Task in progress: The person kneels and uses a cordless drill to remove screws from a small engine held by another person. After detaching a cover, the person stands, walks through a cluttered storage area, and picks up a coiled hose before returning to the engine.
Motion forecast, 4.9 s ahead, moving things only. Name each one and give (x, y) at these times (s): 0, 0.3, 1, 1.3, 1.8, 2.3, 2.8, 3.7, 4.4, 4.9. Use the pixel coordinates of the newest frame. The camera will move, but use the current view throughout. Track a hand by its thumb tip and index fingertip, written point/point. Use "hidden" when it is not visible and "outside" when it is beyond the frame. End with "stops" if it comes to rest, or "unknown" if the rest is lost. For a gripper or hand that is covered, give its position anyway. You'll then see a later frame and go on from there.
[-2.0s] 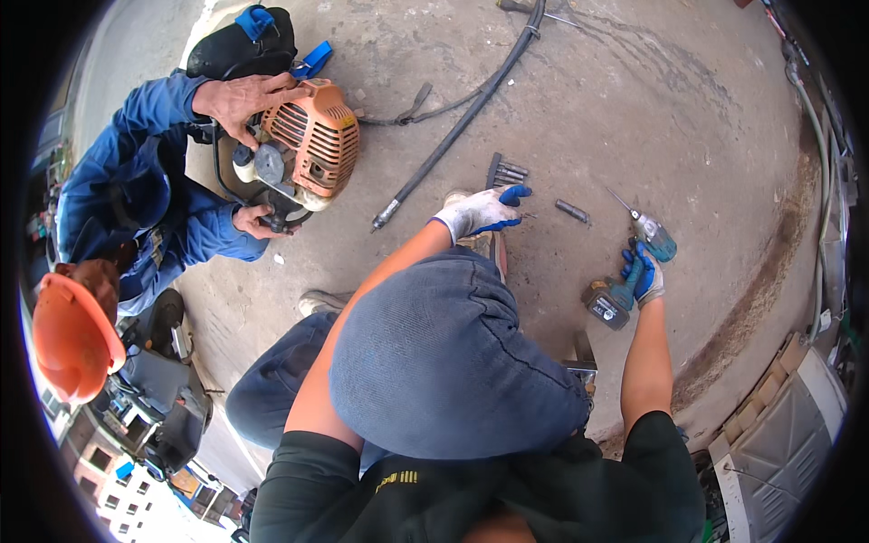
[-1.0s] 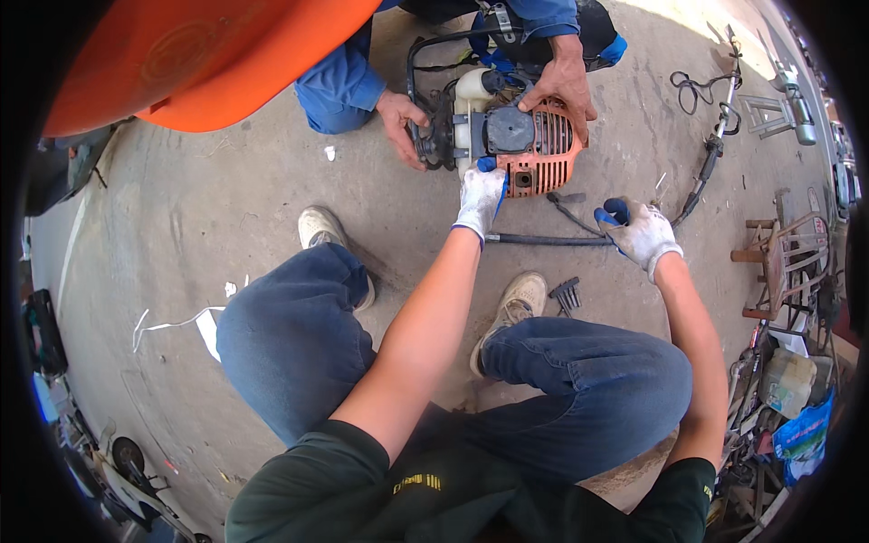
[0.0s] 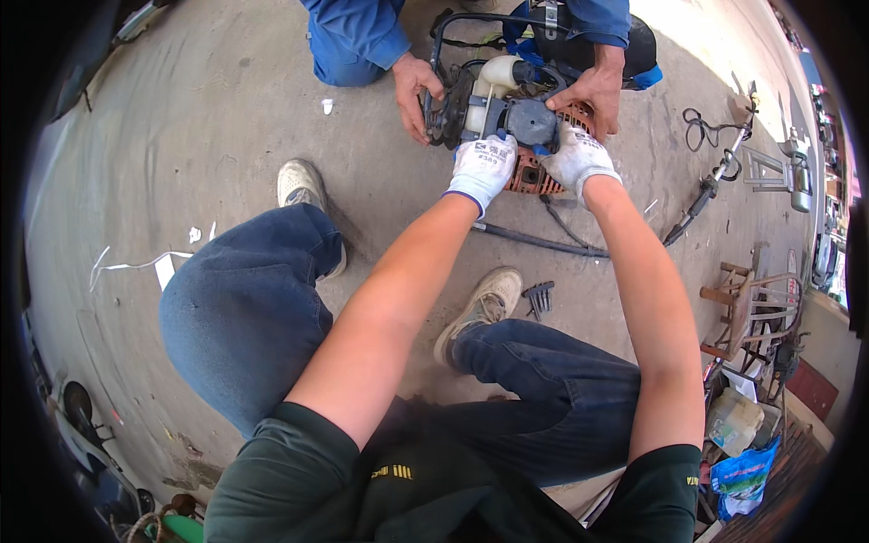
dark grey starter cover: (531, 124) (526, 123) (515, 138) (521, 155) (549, 173) (589, 272) stops
square metal spacer ring: hidden hidden hidden hidden (522, 148) (522, 148) (518, 147) (579, 271) (530, 260) (530, 260)
left hand: (503, 153)/(501, 148) (497, 165)/(489, 155) (494, 146)/(496, 101) (483, 159)/(490, 110) (483, 164)/(489, 112) (487, 166)/(488, 111) (483, 163)/(482, 106) (487, 161)/(484, 104) (479, 157)/(477, 103) (469, 164)/(482, 114)
right hand: (545, 158)/(561, 129) (543, 154)/(561, 124) (524, 159)/(535, 105) (518, 179)/(537, 129) (539, 194)/(580, 146) (582, 269)/(613, 259) (544, 131)/(528, 115) (602, 266)/(600, 252) (550, 186)/(551, 173) (531, 371)/(540, 359)

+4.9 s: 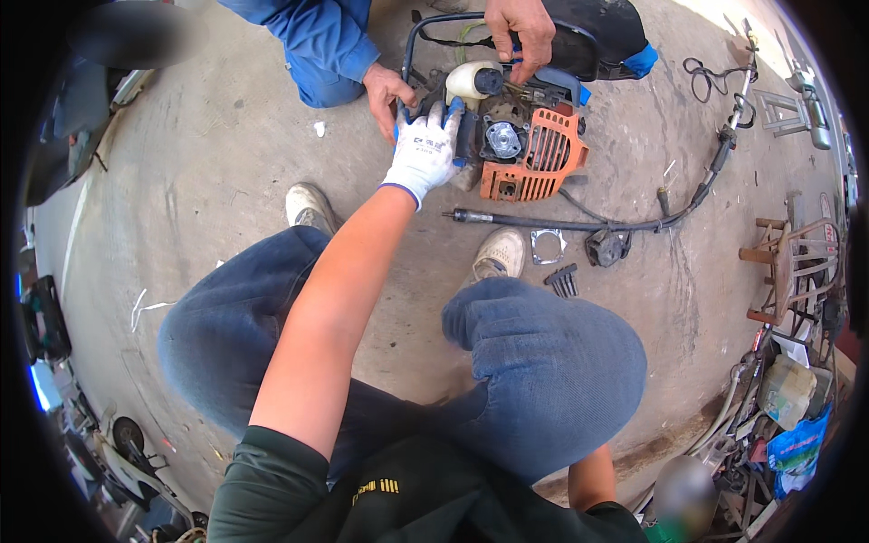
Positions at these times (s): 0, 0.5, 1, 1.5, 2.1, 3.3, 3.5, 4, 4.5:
steel twin-fan range hood: hidden hidden hidden hidden (684, 467) (684, 467) (684, 467) (685, 473) (699, 509)
left hand: (459, 156)/(459, 104) (386, 232)/(414, 144) (470, 228)/(486, 170) (535, 260)/(536, 217) (284, 335)/(268, 297) (791, 396)/(791, 379) (759, 417)/(759, 405) (719, 442)/(719, 432) (729, 438)/(726, 442)
right hand: (565, 360)/(574, 347) (544, 391)/(568, 381) (518, 397)/(555, 397) (531, 405)/(549, 395) outside (651, 483)/(661, 470) (643, 466)/(649, 450) (683, 464)/(669, 461) (703, 523)/(703, 523)

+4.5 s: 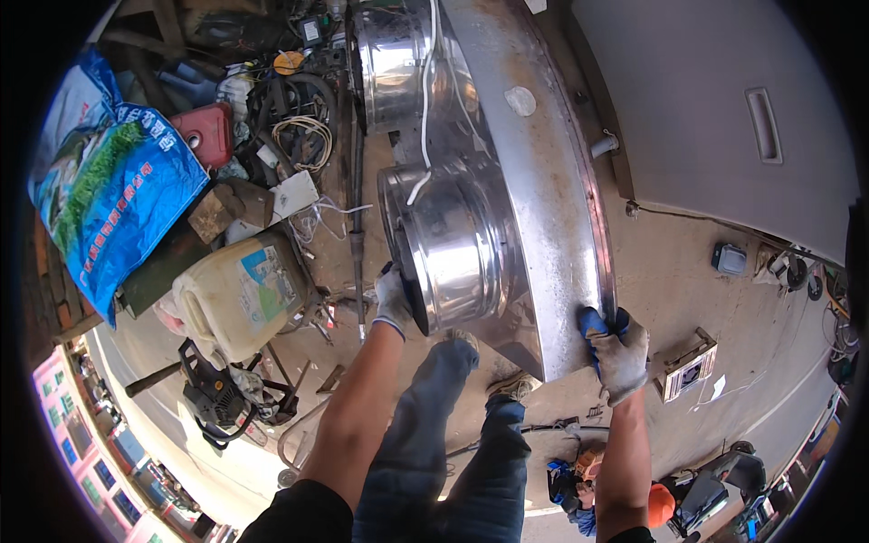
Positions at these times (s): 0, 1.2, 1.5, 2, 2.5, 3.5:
steel twin-fan range hood: (496, 183) (692, 475) (739, 453) (787, 368) (771, 320) (743, 322)
left hand: (400, 264)/(407, 259) (603, 492)/(608, 493) (694, 447)/(686, 448) (741, 341)/(732, 334) (592, 444)/(578, 444) (447, 439)/(436, 433)
right hand: (589, 324)/(592, 327) outside (732, 531)/(728, 532) (796, 394)/(787, 401) (771, 316)/(765, 323) (688, 398)/(685, 400)

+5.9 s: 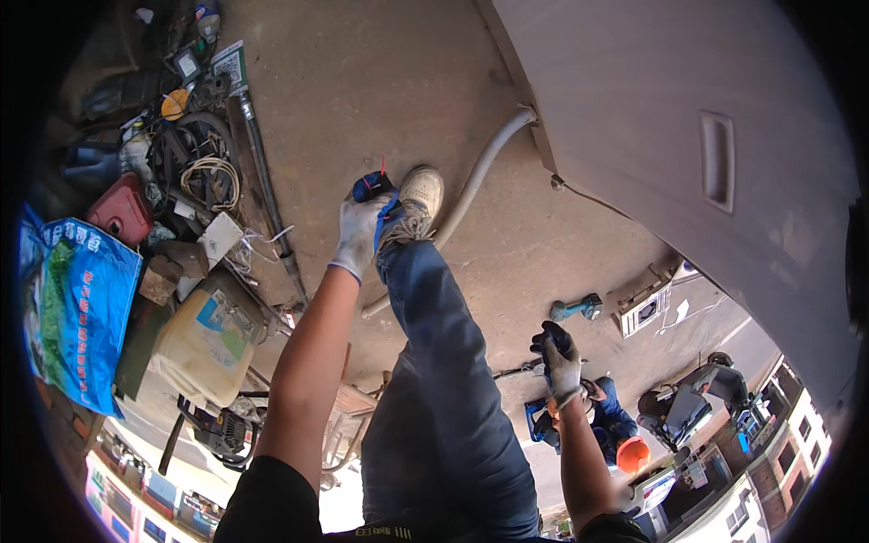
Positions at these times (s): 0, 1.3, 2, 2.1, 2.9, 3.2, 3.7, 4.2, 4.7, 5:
small black part with red wires: (371, 185) (699, 235) hidden hidden hidden hidden hidden hidden hidden hidden
left hand: (393, 191)/(390, 182) (603, 315)/(589, 308) (392, 419)/(390, 421) (387, 418)/(385, 422) (235, 361)/(247, 370) (102, 113)/(109, 127) unknown
right hand: (545, 339)/(546, 325) (706, 253)/(687, 249) (614, 379)/(602, 382) (616, 383)/(607, 384) (820, 311)/(809, 306) unknown

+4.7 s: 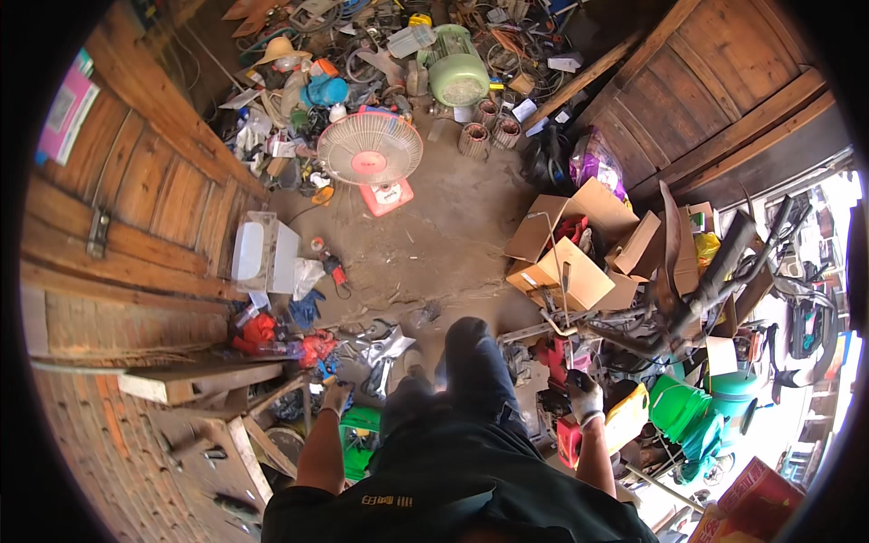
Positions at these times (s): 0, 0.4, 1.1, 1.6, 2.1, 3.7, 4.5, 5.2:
coiled air hose with blow gun: (505, 57) (505, 57) (505, 57) (505, 57) (489, 24) (559, 97) (555, 104) (496, 396)
left hand: (352, 383)/(352, 386) (362, 251)/(363, 255) (416, 96)/(411, 101) (489, 39)/(479, 30) (489, 38)/(480, 36) (557, 47)/(561, 49) (577, 108)/(573, 114) (520, 172)/(516, 169)
right hand: (567, 381)/(569, 373) (536, 367)/(530, 371) (635, 102)/(638, 103) (644, 53)/(644, 45) (637, 72)/(636, 67) (578, 144)/(576, 143) (408, 306)/(438, 292) (448, 512)/(456, 503)

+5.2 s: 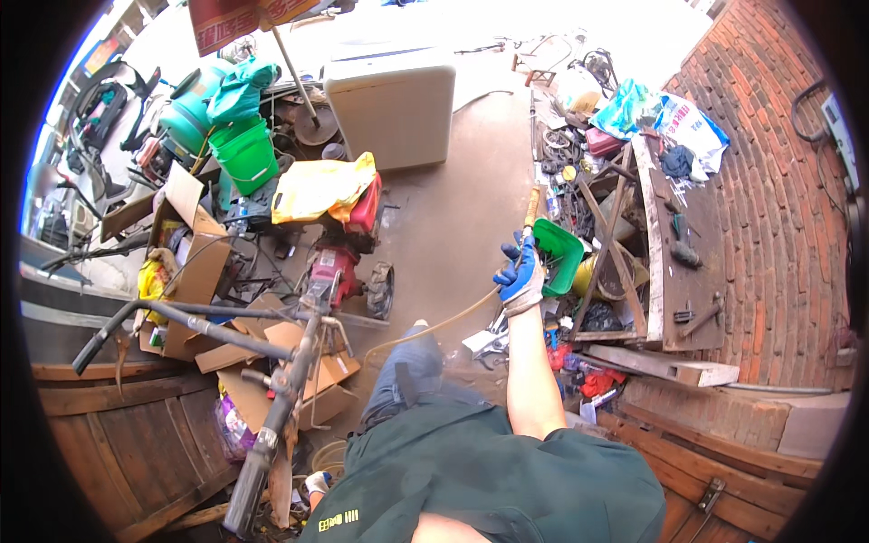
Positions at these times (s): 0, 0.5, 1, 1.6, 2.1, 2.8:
coiled air hose with blow gun: (434, 326) (500, 199) (532, 92) (537, 22) (508, 15) (456, 10)
left hand: (326, 471)/(328, 474) (361, 356)/(360, 362) (432, 217)/(428, 221) (461, 97)/(464, 100) (457, 83)/(460, 83) (445, 45)/(444, 48)
right hand: (528, 237)/(515, 235) (537, 104)/(525, 108) (557, 28)/(550, 29) outside outside (442, 8)/(443, 9)

